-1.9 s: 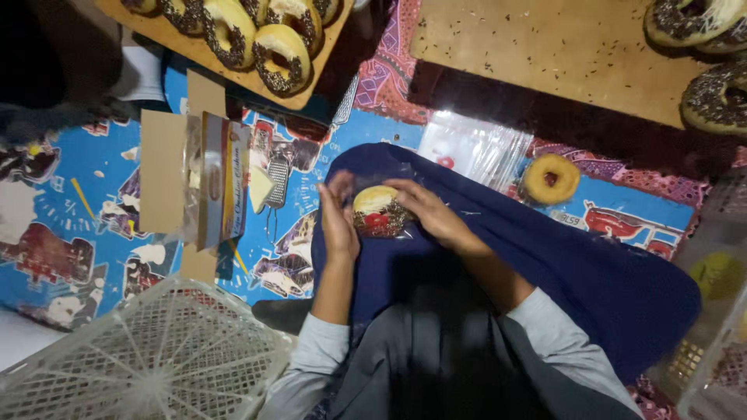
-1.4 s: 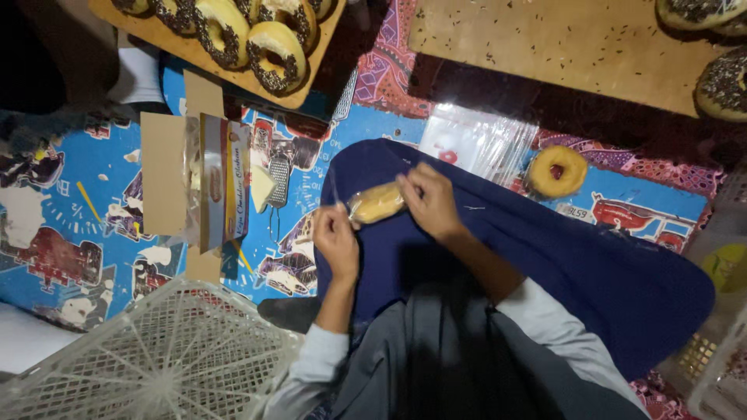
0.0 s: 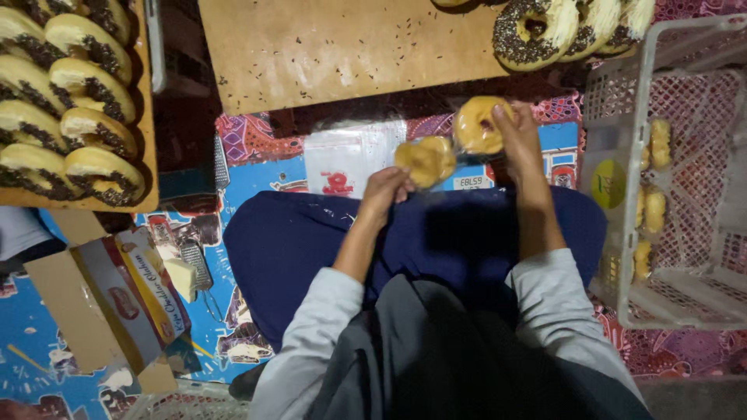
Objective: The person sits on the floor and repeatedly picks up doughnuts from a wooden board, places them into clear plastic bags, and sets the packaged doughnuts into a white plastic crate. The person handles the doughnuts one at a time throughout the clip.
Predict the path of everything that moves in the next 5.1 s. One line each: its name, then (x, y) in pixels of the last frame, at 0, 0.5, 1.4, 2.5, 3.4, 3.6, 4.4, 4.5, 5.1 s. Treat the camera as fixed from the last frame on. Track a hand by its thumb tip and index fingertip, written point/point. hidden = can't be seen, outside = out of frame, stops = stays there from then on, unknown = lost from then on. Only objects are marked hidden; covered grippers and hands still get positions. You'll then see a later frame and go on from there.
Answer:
bagged doughnut: (481, 125) (419, 161) (419, 161) hidden hidden hidden hidden hidden (723, 131)
bagged doughnut: (430, 161) (285, 254) (230, 272) (425, 165) (530, 133) (552, 137) outside outside (726, 125)
left hand: (407, 171)/(409, 181) (246, 254)/(251, 261) (220, 285)/(232, 296) (398, 165)/(397, 188) (485, 192)/(484, 193) (495, 180)/(502, 183) (665, 120)/(650, 110) (674, 114)/(647, 107) (617, 141)/(601, 140)
right hand: (494, 109)/(498, 106) (308, 260)/(292, 230) (268, 243)/(286, 246) (418, 163)/(436, 141) (538, 138)/(521, 120) (570, 138)/(554, 119) outside outside (710, 137)/outside

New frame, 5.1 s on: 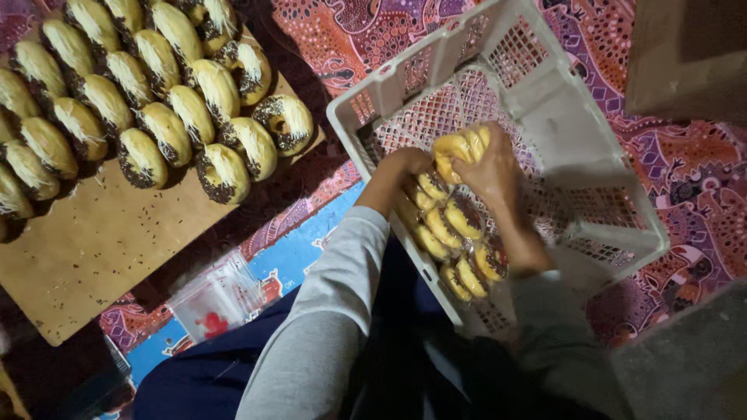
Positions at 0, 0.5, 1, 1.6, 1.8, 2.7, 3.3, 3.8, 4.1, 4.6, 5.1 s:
bagged doughnut: (465, 152) (410, 118) (389, 157) (389, 157) (389, 157) hidden hidden hidden hidden hidden hidden
bagged doughnut: (451, 156) (396, 127) (369, 161) hidden hidden hidden hidden hidden hidden hidden hidden
chocolate sprinkle and cheese doughnut: (141, 159) (141, 159) (141, 159) (141, 159) (141, 159) (141, 159) (141, 159) (151, 324) (113, 330) outside outside
clear plastic bag with red logo: hidden hidden hidden (242, 318) (236, 326) (161, 385) (121, 319) (90, 331) (92, 339) outside outside
left hand: (437, 171)/(432, 174) (408, 202)/(403, 194) (332, 254)/(333, 240) (255, 336)/(253, 340) (220, 336)/(218, 336) (156, 369)/(132, 368) (106, 324)/(89, 313) (75, 354)/(69, 333) (82, 367)/(99, 313) outside outside
right hand: (458, 163)/(493, 122) (397, 148)/(419, 101) (407, 186)/(419, 160) (433, 214)/(436, 176) (426, 198)/(446, 167) (158, 392)/(139, 379) (166, 260)/(136, 202) (156, 354)/(137, 292) (125, 364)/(90, 322) outside outside

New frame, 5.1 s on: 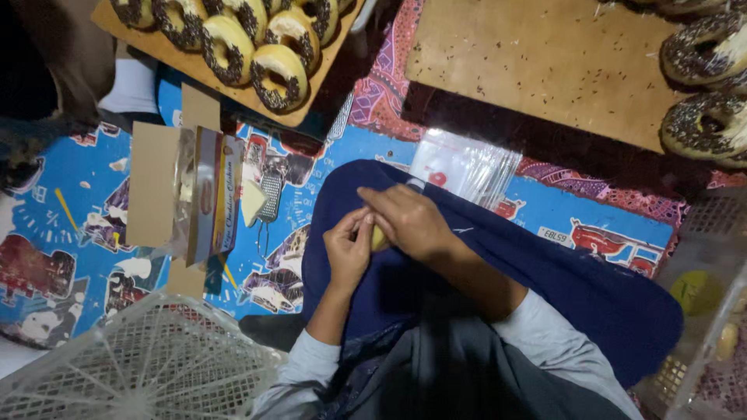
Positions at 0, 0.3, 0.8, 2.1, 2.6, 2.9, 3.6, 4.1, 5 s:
chocolate sprinkle and cheese doughnut: (378, 236) (387, 223) (391, 220) (385, 220) (521, 198) stops
chocolate sprinkle and cheese doughnut: (706, 126) (706, 126) (706, 126) (706, 126) (706, 126) (706, 126) (706, 126) (706, 126) (583, 134)
clear plastic bag with red logo: (378, 233) (387, 221) (394, 216) (387, 218) (522, 197) stops
clear plastic bag with red logo: hidden hidden hidden hidden (464, 175) (461, 172) (504, 168) (616, 169) (607, 128)
left hand: (370, 215)/(373, 206) (370, 215)/(377, 208) (369, 215)/(377, 208) (362, 221)/(362, 234) (442, 175)/(449, 160) (439, 174)/(447, 163) (496, 147)/(499, 134) (592, 133)/(593, 123) (577, 139)/(580, 109)
right hand: (382, 209)/(372, 184) (406, 203)/(401, 182) (427, 200)/(429, 183) (417, 209)/(425, 217) (541, 184)/(553, 178) (490, 165)/(509, 149) (525, 174)/(535, 146) (638, 199)/(669, 167) (572, 173)/(639, 135)

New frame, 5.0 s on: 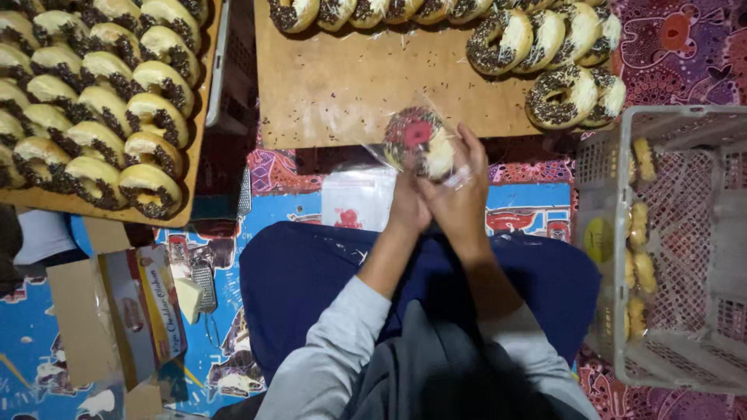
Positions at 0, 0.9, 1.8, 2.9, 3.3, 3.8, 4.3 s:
chocolate sprinkle and cheese doughnut: (419, 144) (273, 294) (282, 276) (295, 262) (431, 197) (425, 202) (425, 202)
clear plastic bag with red logo: (414, 140) (269, 291) (286, 270) (295, 262) (430, 197) (425, 202) (425, 202)
clear plastic bag with red logo: hidden hidden hidden hidden (365, 203) (344, 204) (402, 169)
left hand: (402, 154)/(408, 124) (249, 284)/(255, 275) (248, 286)/(256, 277) (272, 287)/(275, 288) (347, 205)/(346, 189) (345, 204)/(330, 186) (389, 211)/(384, 202)
right hand: (415, 181)/(446, 135) (259, 298)/(245, 288) (310, 227)/(304, 211) (324, 253)/(333, 254) (431, 188)/(448, 173) (355, 199)/(353, 192) (393, 196)/(396, 159)

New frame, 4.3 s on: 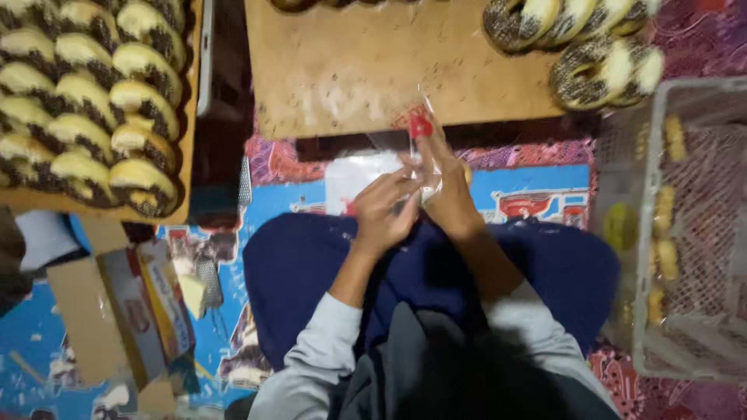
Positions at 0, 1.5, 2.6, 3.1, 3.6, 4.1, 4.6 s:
chocolate sprinkle and cheese doughnut: (519, 20) (355, 142) (252, 271) (269, 258) (344, 228) (448, 183) (590, 227)
clear plastic bag with red logo: (418, 138) (345, 141) (248, 267) (268, 259) (343, 229) (448, 183) (592, 227)
left hand: (404, 185)/(398, 175) (401, 208)/(362, 163) (237, 274)/(232, 258) (242, 266)/(250, 270) (320, 247)/(318, 249) (435, 177)/(422, 179) (502, 215)/(496, 194)
right hand: (408, 168)/(412, 127) (367, 176)/(369, 119) (293, 253)/(283, 219) (288, 232)/(284, 237) (360, 218)/(362, 207) (445, 173)/(466, 154) (614, 248)/(623, 229)

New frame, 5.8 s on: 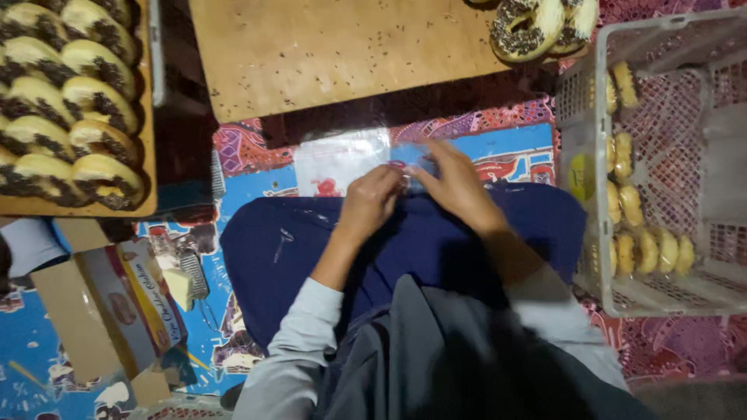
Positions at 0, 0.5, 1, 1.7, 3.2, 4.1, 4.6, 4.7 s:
chocolate sprinkle and cheese doughnut: (525, 28) (525, 28) (525, 28) (424, 88) (250, 262) (254, 276) (262, 264) (258, 257)
clear plastic bag with red logo: (404, 173) (421, 148) (428, 94) (420, 81) (254, 252) (259, 272) (265, 260) (263, 255)
left hand: (392, 181)/(393, 160) (406, 152)/(406, 140) (393, 80)/(398, 78) (377, 83)/(411, 45) (236, 256)/(239, 245) (192, 278)/(237, 260) (234, 262)/(242, 255) (230, 261)/(235, 257)
right hand: (424, 177)/(432, 147) (423, 158)/(419, 129) (513, 74)/(548, 31) (412, 112)/(461, 54) (268, 245)/(249, 232) (279, 293)/(253, 255) (270, 230)/(257, 233) (264, 225)/(256, 229)

